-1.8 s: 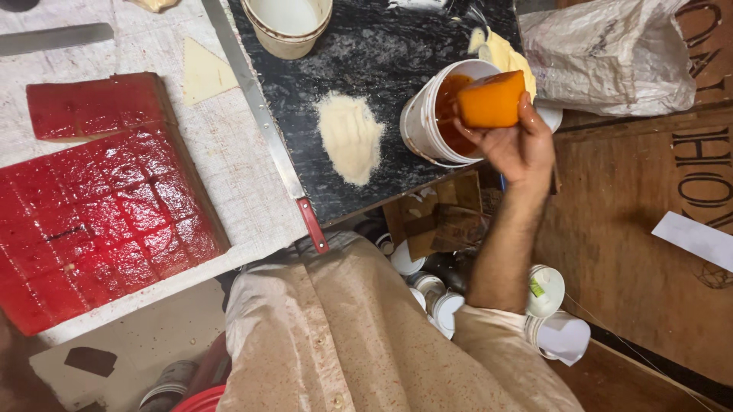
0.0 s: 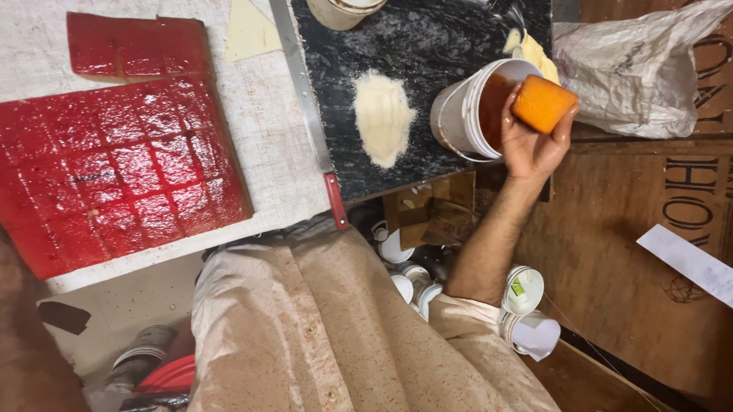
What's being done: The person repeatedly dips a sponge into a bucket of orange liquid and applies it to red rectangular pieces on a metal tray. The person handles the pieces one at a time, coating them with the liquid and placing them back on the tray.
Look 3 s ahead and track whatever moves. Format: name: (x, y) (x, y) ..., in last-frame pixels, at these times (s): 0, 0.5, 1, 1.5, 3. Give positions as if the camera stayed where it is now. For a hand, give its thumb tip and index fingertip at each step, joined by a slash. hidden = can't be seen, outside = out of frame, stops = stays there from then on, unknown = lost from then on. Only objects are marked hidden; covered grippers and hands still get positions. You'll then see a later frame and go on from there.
red-topped sponge cake piece: (542, 104) (379, 65) (374, 60) (387, 67) outside
right hand: (579, 106)/(549, 80) (374, 70)/(428, 41) (372, 64)/(400, 43) (370, 69)/(391, 60) outside

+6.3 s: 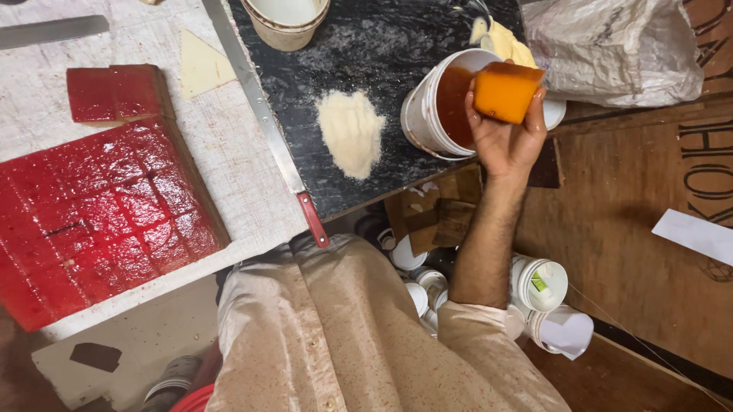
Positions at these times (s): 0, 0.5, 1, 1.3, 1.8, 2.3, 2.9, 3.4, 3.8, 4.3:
red-topped sponge cake piece: (506, 93) (490, 94) (495, 97) (489, 98) (393, 50) (321, 88) (312, 86) (249, 90) outside outside
right hand: (545, 92)/(511, 67) (533, 91)/(500, 69) (535, 83)/(504, 74) (530, 78)/(499, 69) (389, 54)/(412, 48) (326, 82)/(367, 46) (326, 72)/(347, 69) (274, 83)/(312, 45) outside outside

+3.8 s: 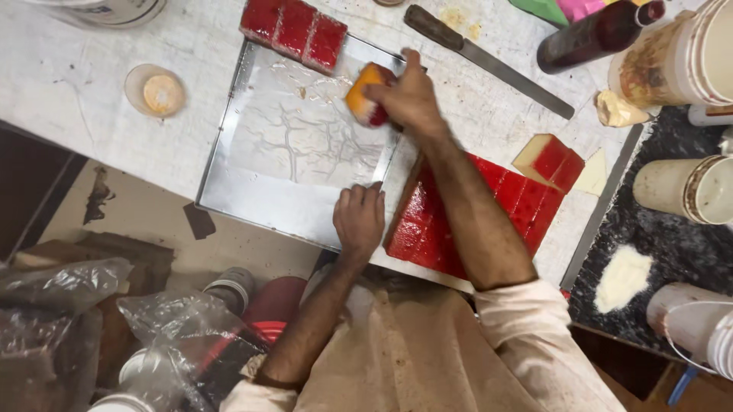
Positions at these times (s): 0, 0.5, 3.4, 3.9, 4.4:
red-topped sponge cake piece: (370, 94) (368, 53) hidden hidden hidden
red-topped sponge cake piece: (542, 158) (542, 158) outside outside outside
right hand: (371, 92)/(412, 54) (343, 79)/(398, 24) outside outside outside

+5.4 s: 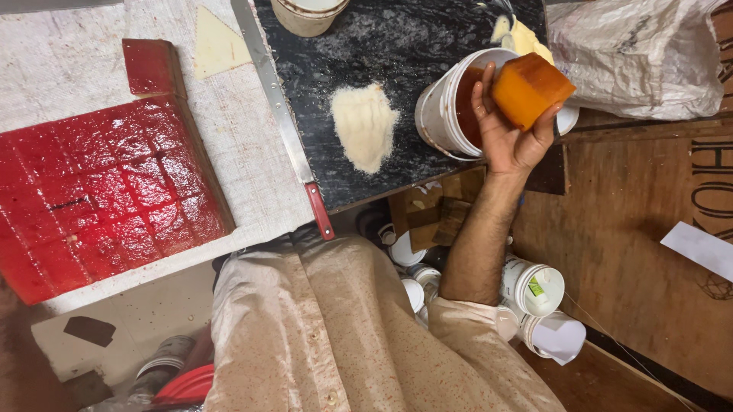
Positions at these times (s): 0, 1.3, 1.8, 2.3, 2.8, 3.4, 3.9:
red-topped sponge cake piece: (531, 90) (531, 88) (341, 81) (348, 72) (357, 77) outside outside
left hand: (0, 281)/(1, 274) outside outside outside outside outside outside
right hand: (560, 109)/(536, 65) (564, 98)/(542, 61) (314, 79)/(367, 35) (342, 79)/(379, 47) (346, 76)/(366, 71) outside outside

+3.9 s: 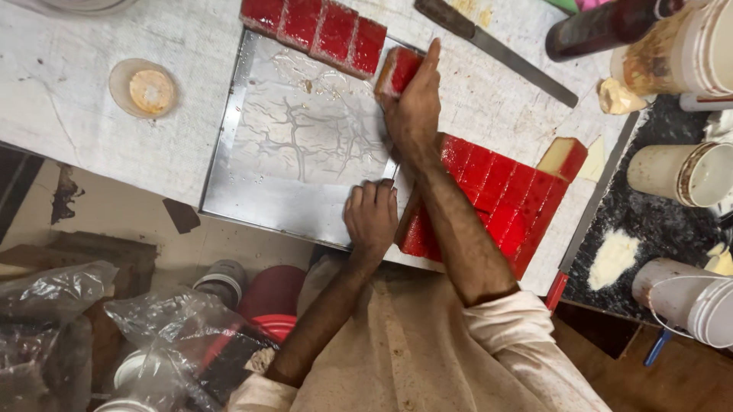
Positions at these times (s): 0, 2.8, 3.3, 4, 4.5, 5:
red-topped sponge cake piece: (565, 159) (720, 316) outside outside outside outside
right hand: (379, 96)/(439, 44) (725, 332)/outside outside outside outside outside

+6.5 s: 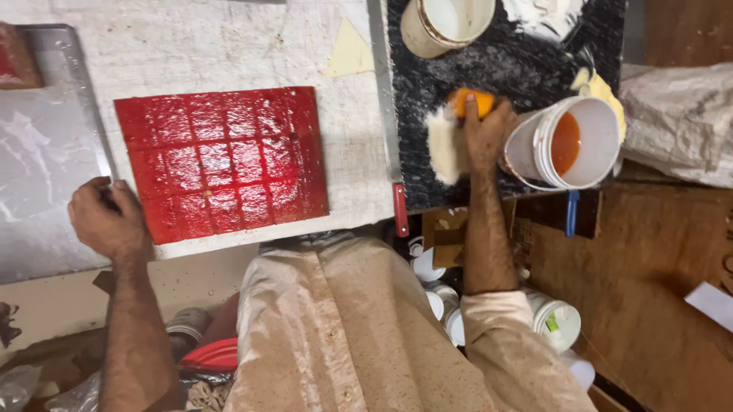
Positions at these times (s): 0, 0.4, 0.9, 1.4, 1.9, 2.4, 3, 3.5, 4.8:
red-topped sponge cake piece: (472, 103) (456, 100) (458, 100) (461, 101) (421, 74) outside (7, 39) hidden (12, 33)
left hand: (120, 193)/(112, 189) (123, 193)/(116, 189) (123, 195)/(115, 191) (118, 200)/(108, 194) (129, 183)/(114, 179) (99, 192)/(91, 183) (104, 189)/(89, 177) (107, 184)/(92, 174) (110, 178)/(102, 168)
right hand: (465, 95)/(499, 98) (443, 102)/(482, 92) (459, 103)/(480, 99) (459, 94)/(472, 96) (411, 78)/(448, 53) outside/(34, 4) (43, 76)/outside (15, 96)/outside (78, 121)/(104, 107)

